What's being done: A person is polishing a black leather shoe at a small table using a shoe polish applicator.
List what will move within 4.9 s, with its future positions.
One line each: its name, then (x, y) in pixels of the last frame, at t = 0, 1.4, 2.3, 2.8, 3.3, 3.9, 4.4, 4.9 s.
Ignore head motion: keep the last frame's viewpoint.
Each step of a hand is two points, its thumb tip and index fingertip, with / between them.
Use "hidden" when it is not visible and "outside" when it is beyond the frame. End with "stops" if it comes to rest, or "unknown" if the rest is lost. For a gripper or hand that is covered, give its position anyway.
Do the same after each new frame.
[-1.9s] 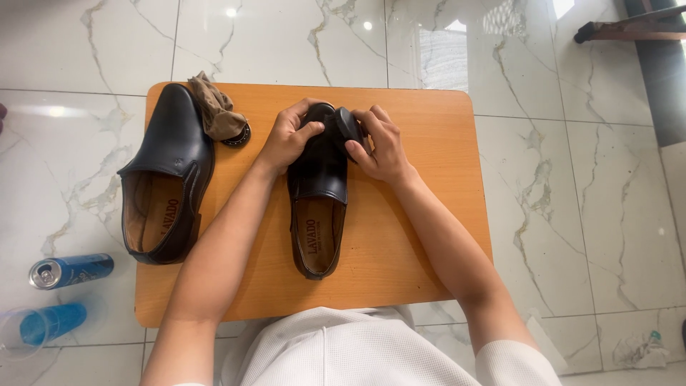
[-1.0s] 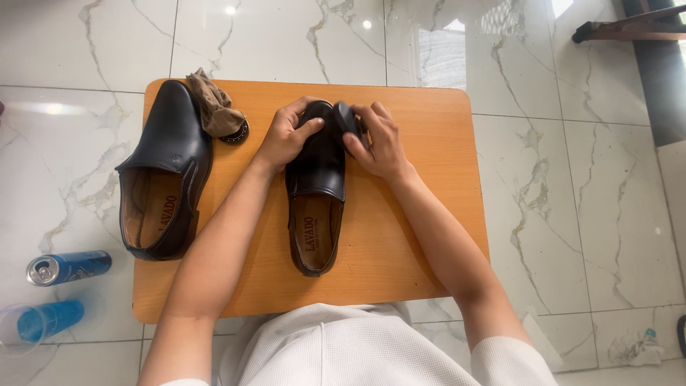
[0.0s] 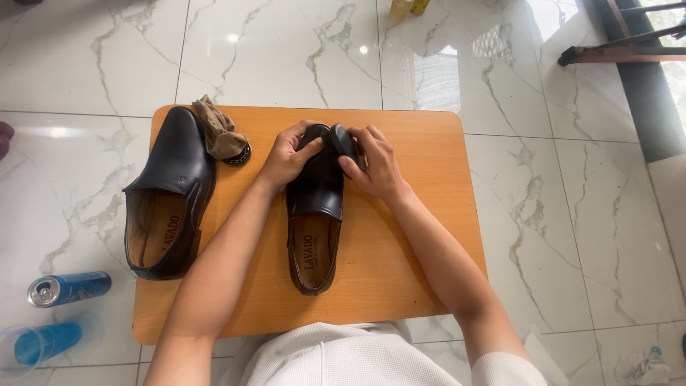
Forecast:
black leather loafer: (315, 208) (314, 205) (316, 203) (327, 207) (306, 173) (311, 180) (311, 178) (325, 163)
black oval shoe polish brush: (344, 143) (343, 151) (346, 133) (371, 123) (330, 160) (315, 180) (306, 181) (279, 216)
left hand: (326, 138)/(329, 130) (317, 138)/(321, 124) (316, 135)/(317, 121) (322, 203)/(333, 150) (326, 152)/(330, 122) (319, 154)/(331, 148) (324, 163)/(331, 151) (325, 157)/(337, 144)
right hand: (342, 156)/(346, 133) (341, 160)/(345, 142) (336, 151)/(354, 132) (378, 126)/(378, 108) (312, 187)/(316, 146) (289, 204)/(293, 171) (278, 209)/(285, 171) (261, 239)/(260, 199)

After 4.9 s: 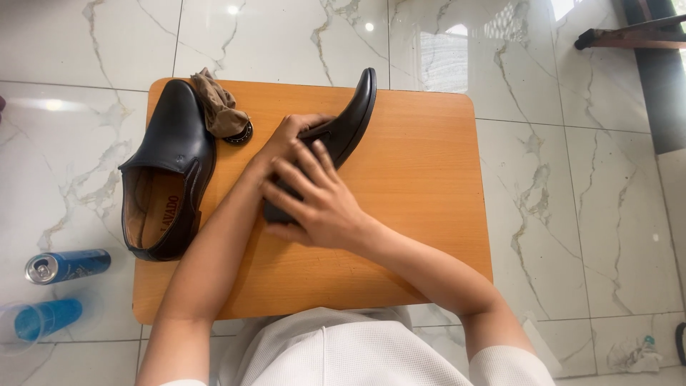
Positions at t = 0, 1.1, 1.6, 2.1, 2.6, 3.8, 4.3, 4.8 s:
black leather loafer: (330, 146) (313, 161) (313, 163) (311, 165) (331, 146) (319, 162) (313, 167) (319, 163)
black oval shoe polish brush: (283, 200) (327, 149) (315, 171) (328, 148) (289, 205) (353, 119) (336, 145) (357, 118)
left hand: (330, 139)/(343, 126) (324, 144)/(323, 144) (326, 145)/(322, 144) (325, 144)/(326, 143) (333, 144)/(343, 115) (332, 146)/(342, 129) (322, 145)/(340, 126) (327, 140)/(341, 116)
right hand: (264, 224)/(263, 183) (296, 179)/(311, 128) (292, 193)/(299, 139) (292, 173)/(309, 126) (274, 234)/(271, 185) (327, 152)/(341, 97) (322, 175)/(328, 117) (335, 153)/(347, 100)

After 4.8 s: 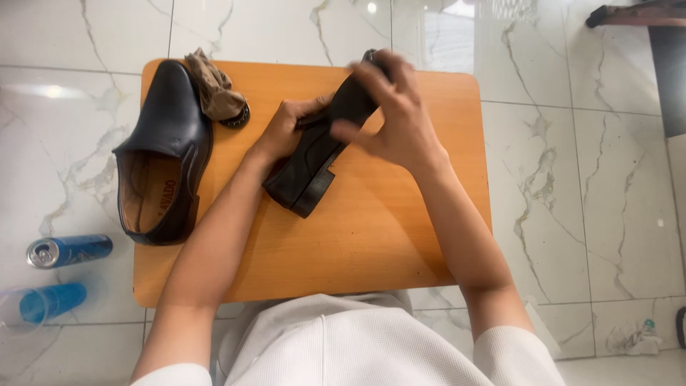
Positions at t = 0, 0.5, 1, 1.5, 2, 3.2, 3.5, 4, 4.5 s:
black leather loafer: (317, 145) (317, 145) (324, 139) (355, 144) (371, 161) (318, 161) stops
black oval shoe polish brush: (356, 95) (367, 85) (386, 70) (386, 86) (362, 91) (344, 108) (342, 112) (353, 98) (342, 116)
left hand: (325, 121)/(340, 95) (328, 124)/(340, 93) (340, 127)/(350, 88) (342, 132)/(343, 69) (351, 118)/(342, 76) (304, 113)/(328, 65) (306, 111)/(328, 68) (311, 108)/(331, 66) (318, 107)/(336, 67)
right hand: (334, 133)/(346, 76) (340, 130)/(353, 69) (394, 64)/(395, 54) (401, 82)/(393, 66) (377, 92)/(380, 99) (338, 128)/(358, 116) (340, 129)/(356, 117) (342, 117)/(366, 105) (338, 133)/(362, 113)

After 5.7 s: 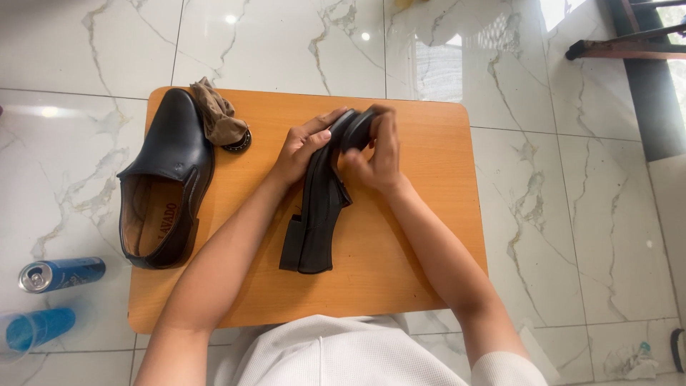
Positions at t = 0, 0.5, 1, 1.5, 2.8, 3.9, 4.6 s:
black oval shoe polish brush: (357, 132) (353, 140) (338, 172) (330, 173) (307, 214) (303, 224) (301, 225)
right hand: (347, 164)/(369, 142) (344, 166)/(369, 144) (330, 177)/(350, 169) (319, 175)/(341, 164) (287, 238)/(286, 210) (282, 244)/(305, 211) (276, 238)/(300, 207)

